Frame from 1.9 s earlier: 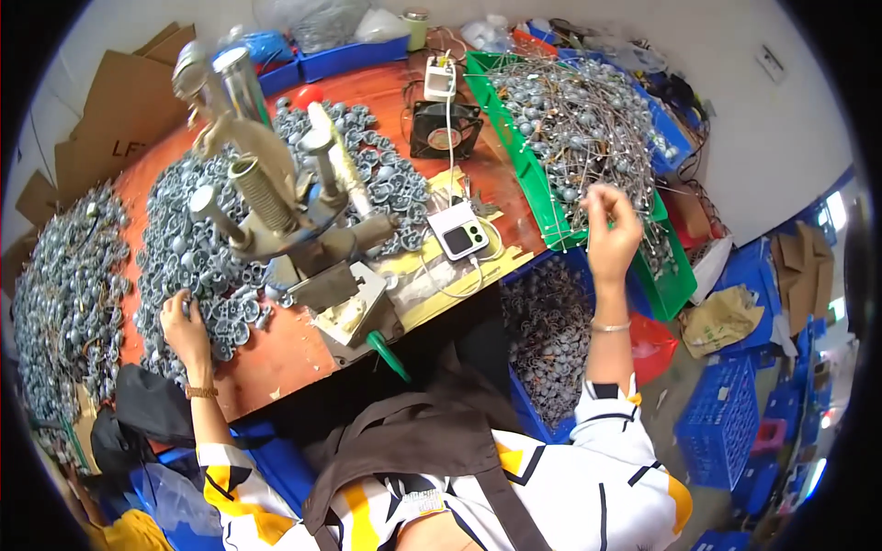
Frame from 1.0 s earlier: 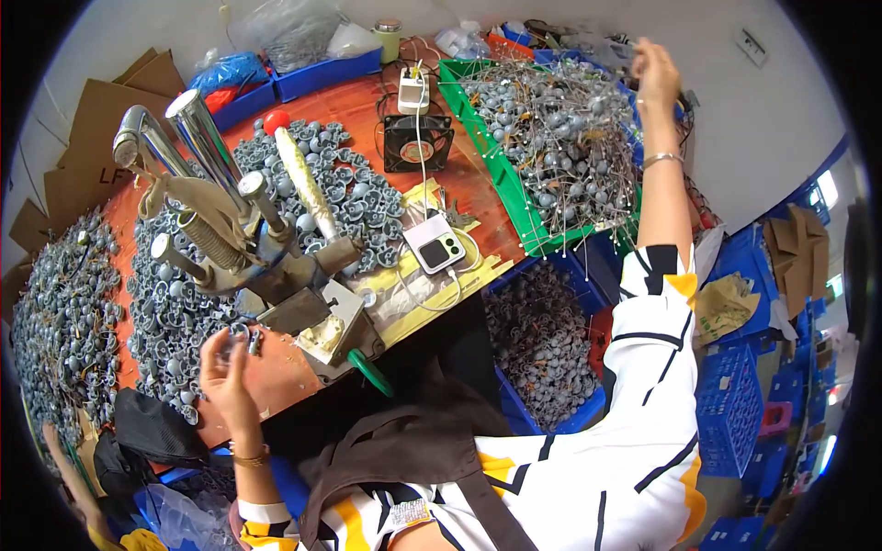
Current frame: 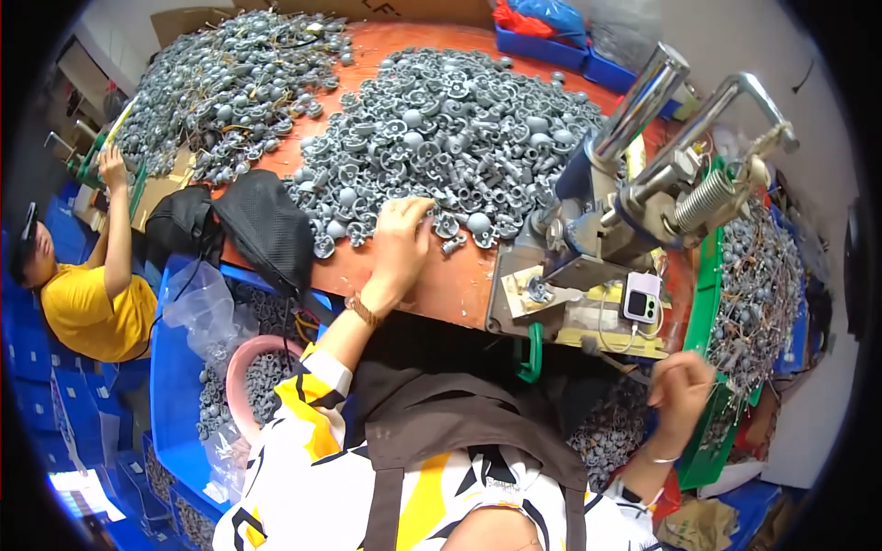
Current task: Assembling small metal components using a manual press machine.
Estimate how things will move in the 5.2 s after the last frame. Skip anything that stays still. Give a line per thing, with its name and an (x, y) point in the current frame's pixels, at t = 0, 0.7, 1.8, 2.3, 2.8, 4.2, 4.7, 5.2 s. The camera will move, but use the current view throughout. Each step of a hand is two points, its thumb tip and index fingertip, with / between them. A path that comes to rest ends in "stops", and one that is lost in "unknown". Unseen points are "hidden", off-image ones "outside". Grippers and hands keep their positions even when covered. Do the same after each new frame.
press lever with red knob: (635, 156) (635, 156) (635, 156) (635, 156) (635, 156) hidden (642, 164) (651, 202)
wire with grey ball end: (620, 361) (564, 367) (542, 341) (541, 339) (558, 343) (540, 301) stops
left hand: (434, 223)/(438, 205) (474, 215)/(469, 203) (530, 314)/(533, 297) (532, 322)/(539, 306) (544, 348)/(561, 332) (525, 299)/(532, 286) (518, 296)/(527, 284) (508, 308)/(500, 304)
right hand: (671, 363)/(667, 365) (576, 351)/(573, 358) (551, 345)/(559, 361) (547, 349)/(552, 361) (564, 339)/(553, 349) (541, 310)/(556, 291) (689, 175)/(702, 149) (709, 289)/(719, 277)

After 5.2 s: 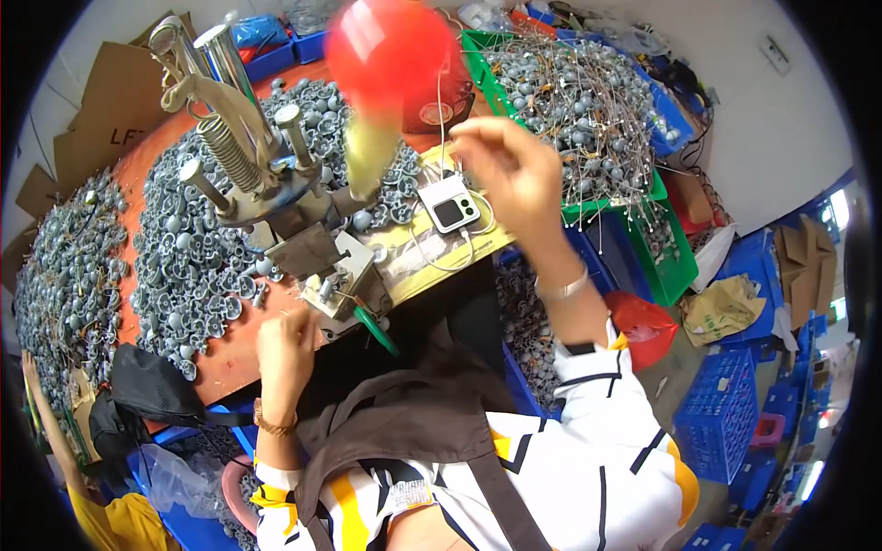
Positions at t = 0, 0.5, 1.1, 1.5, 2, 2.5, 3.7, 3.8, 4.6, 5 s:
press lever with red knob: (372, 131) (353, 124) (328, 116) (309, 111) stops
wire with grey ball end: (345, 296) (103, 255) hidden hidden hidden hidden hidden hidden hidden hidden
wire with grey ball end: hidden hidden hidden (593, 60) (436, 299) (418, 298) (335, 310) (334, 310) (359, 325) (360, 302)
grey half-shell cap: (329, 289) (118, 269) hidden hidden hidden hidden hidden hidden hidden hidden
grey half-shell cap: hidden hidden hidden (254, 290) (317, 291) (333, 281) stops
grey half-shell cap: hidden hidden hidden hidden hidden hidden (318, 302) (317, 303) (354, 327) (372, 305)
left hand: (324, 317)/(319, 318) (84, 334)/(84, 315) (252, 300)/(250, 286) (251, 301)/(251, 300) (333, 293)/(319, 284) (351, 287)/(337, 264) (315, 316)/(307, 305) (315, 317)/(307, 305) (353, 338)/(348, 322) (283, 317)/(257, 300)
right hand: (460, 159)/(469, 138) (580, 121)/(587, 122) (605, 63)/(598, 52) (648, 38)/(625, 14) (462, 285)/(444, 283) (415, 293)/(399, 290) (344, 313)/(362, 320) (343, 314)/(361, 320) (362, 312)/(358, 317) (368, 292)/(368, 289)

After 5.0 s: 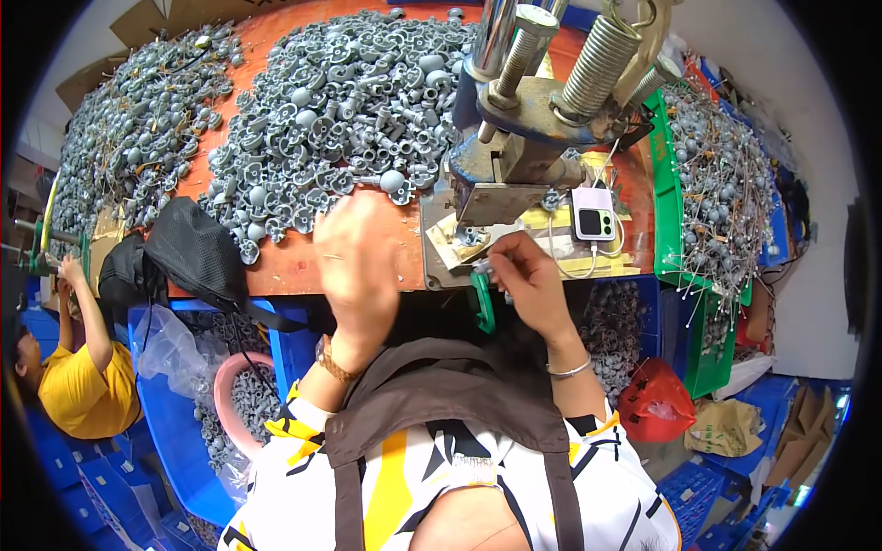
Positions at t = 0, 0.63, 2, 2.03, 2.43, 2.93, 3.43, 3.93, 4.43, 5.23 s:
wire with grey ball end: (482, 264) (475, 248) (496, 332) (501, 336) hidden hidden hidden hidden hidden hidden
wire with grey ball end: hidden hidden hidden hidden hidden hidden (781, 155) (737, 210) (559, 315) (547, 320)
grey half-shell cap: (470, 237) (470, 238) (513, 331) (520, 335) hidden hidden hidden hidden hidden hidden
grey half-shell cap: (493, 273) (468, 235) (511, 330) (516, 333) hidden hidden hidden hidden hidden hidden
grey half-shell cap: hidden hidden hidden hidden hidden hidden hidden hidden (379, 187) (468, 237)
left hand: (402, 245)/(385, 216) (459, 247)/(456, 230) (473, 336)/(476, 346) (468, 345)/(474, 356) (95, 174)/(105, 156) (330, 221)/(336, 209) (370, 227)/(365, 200) (379, 195)/(382, 176) (375, 196)/(385, 174) (460, 254)/(463, 220)
right hand: (496, 259)/(496, 255) (477, 257)/(482, 229) (700, 179)/(706, 185) (699, 180)/(706, 187) (730, 151)/(732, 160) (701, 161)/(701, 171) (798, 128)/(792, 132) (797, 225)/(787, 217) (608, 312)/(591, 307) (555, 332)/(549, 318)

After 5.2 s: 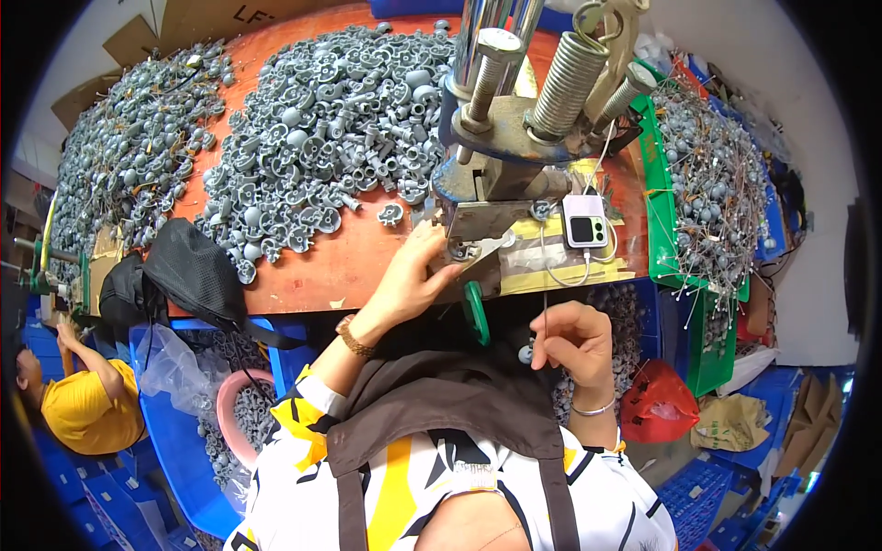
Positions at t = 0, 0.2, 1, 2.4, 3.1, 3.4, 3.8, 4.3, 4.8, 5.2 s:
press lever with red knob: hidden hidden hidden hidden hidden (519, 78) (577, 318) (535, 26) hidden hidden
wire with grey ball end: (542, 331) (524, 332) (462, 288) (447, 290) (466, 261) (468, 264) (472, 266) (477, 333) hidden hidden
wire with grey ball end: hidden hidden hidden hidden hidden hidden hidden hidden (760, 133) (671, 168)
grey half-shell cap: (462, 251) (464, 251) (464, 251) (464, 251) (463, 250) (463, 246) (463, 251) (482, 329) hidden hidden
grey half-shell cap: hidden hidden (416, 256) (456, 287) (459, 247) (459, 242) (458, 248) (481, 326) hidden hidden
left hand: (455, 268)/(456, 233) (367, 218)/(374, 198) (413, 267)/(411, 241) (462, 302)/(465, 279) (448, 263)/(450, 246) (448, 262)/(450, 246) (448, 261)/(448, 246) (464, 348)/(467, 356) (137, 166)/(137, 152) (403, 229)/(402, 205)
right hand: (550, 342)/(543, 328) (531, 343)/(533, 343) (483, 305)/(500, 317) (464, 287)/(472, 277) (472, 268)/(480, 248) (554, 105)/(539, 92) (533, 334)/(560, 334) (660, 207)/(658, 215) (785, 164)/(785, 152) (711, 156)/(701, 147)

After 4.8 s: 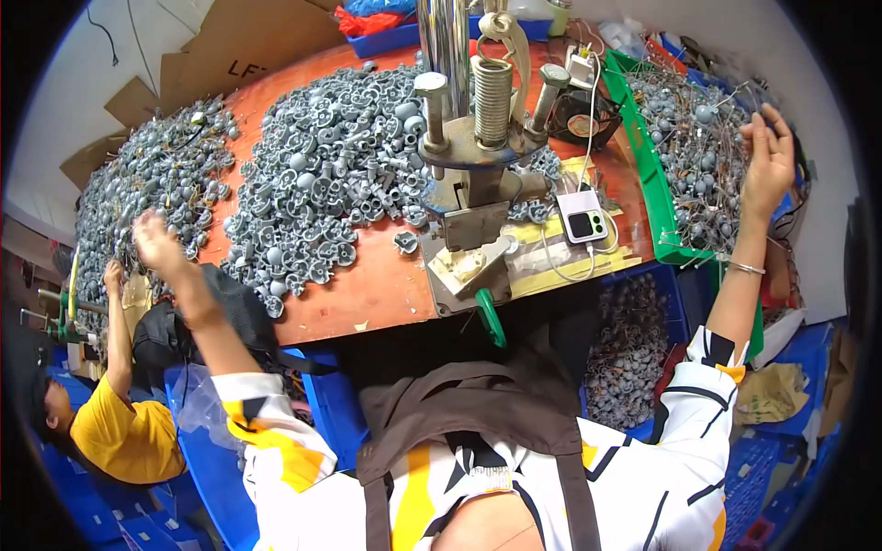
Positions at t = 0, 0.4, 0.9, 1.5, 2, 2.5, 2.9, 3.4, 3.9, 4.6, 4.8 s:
wire with grey ball end: (730, 99) (655, 154) (716, 134) (570, 279) (515, 296) (465, 289) (468, 290) (472, 295) (496, 295) (526, 286) (522, 276)
grey half-shell cap: (407, 242) (413, 239) (410, 260) (472, 261) stops
grey half-shell cap: hidden hidden hidden hidden hidden (430, 261) (440, 265) (452, 288) (493, 295) (520, 295) (515, 279)
left hand: (169, 210)/(167, 197) (419, 250)/(416, 228) (417, 268)/(412, 240) (472, 275)/(454, 245) (365, 221)/(359, 208) (422, 269)/(421, 254) (428, 282)/(438, 270) (442, 296)/(437, 280) (470, 309)/(489, 288) (411, 287)/(421, 265) (405, 281)/(408, 257)
right hand: (760, 122)/(759, 111) (690, 134)/(679, 128) (736, 118)/(721, 84) (568, 300)/(565, 299) (530, 311)/(523, 310) (477, 295)/(485, 308) (484, 298)/(496, 313) (484, 301)/(492, 311) (507, 287)/(502, 292) (528, 294)/(521, 281) (526, 288)/(520, 269)

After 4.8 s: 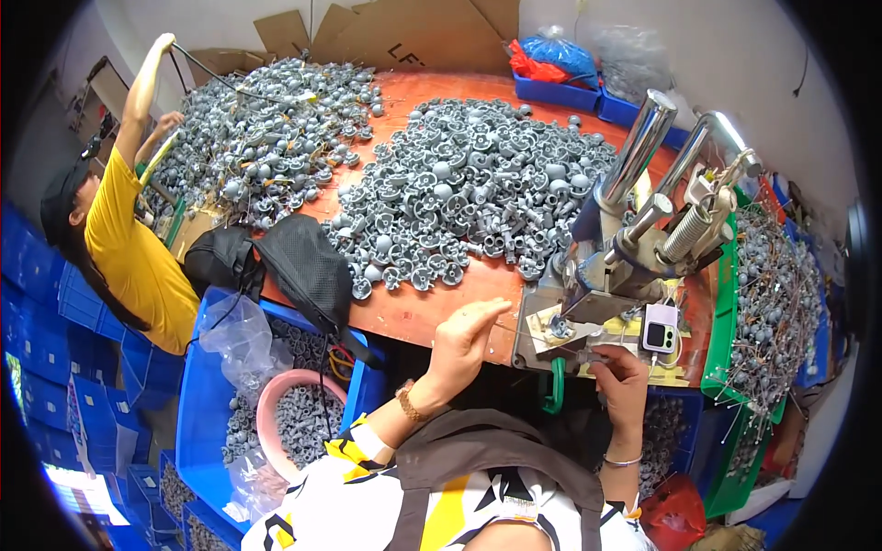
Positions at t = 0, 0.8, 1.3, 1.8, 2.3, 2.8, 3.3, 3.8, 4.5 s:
press lever with red knob: hidden hidden hidden hidden (685, 153) (681, 388) (651, 200) stops
wire with grey ball end: (593, 357) (557, 370) (556, 335) (568, 335) (563, 325) (568, 329) (546, 393) hidden hidden
grey half-shell cap: (560, 328) (560, 328) (554, 328) (560, 331) (559, 322) (558, 327) (538, 396) hidden hidden
grey half-shell cap: (586, 357) (554, 370) (550, 326) (559, 330) (557, 320) (558, 325) (540, 395) hidden hidden
left hand: (497, 322)/(509, 303) (554, 383)/(561, 357) (547, 337)/(546, 320) (552, 339)/(551, 326) (555, 333)/(554, 321) (550, 339)/(550, 326) (516, 380)/(521, 404) (304, 156)/(304, 152) (429, 205)/(432, 190)
right hand: (592, 368)/(593, 350) (560, 378)/(559, 364) (560, 346)/(563, 339) (580, 344)/(584, 341) (699, 178)/(703, 145) (669, 423)/(688, 385) (719, 320)/(719, 306) (708, 358)/(706, 350) (733, 353)/(730, 351)

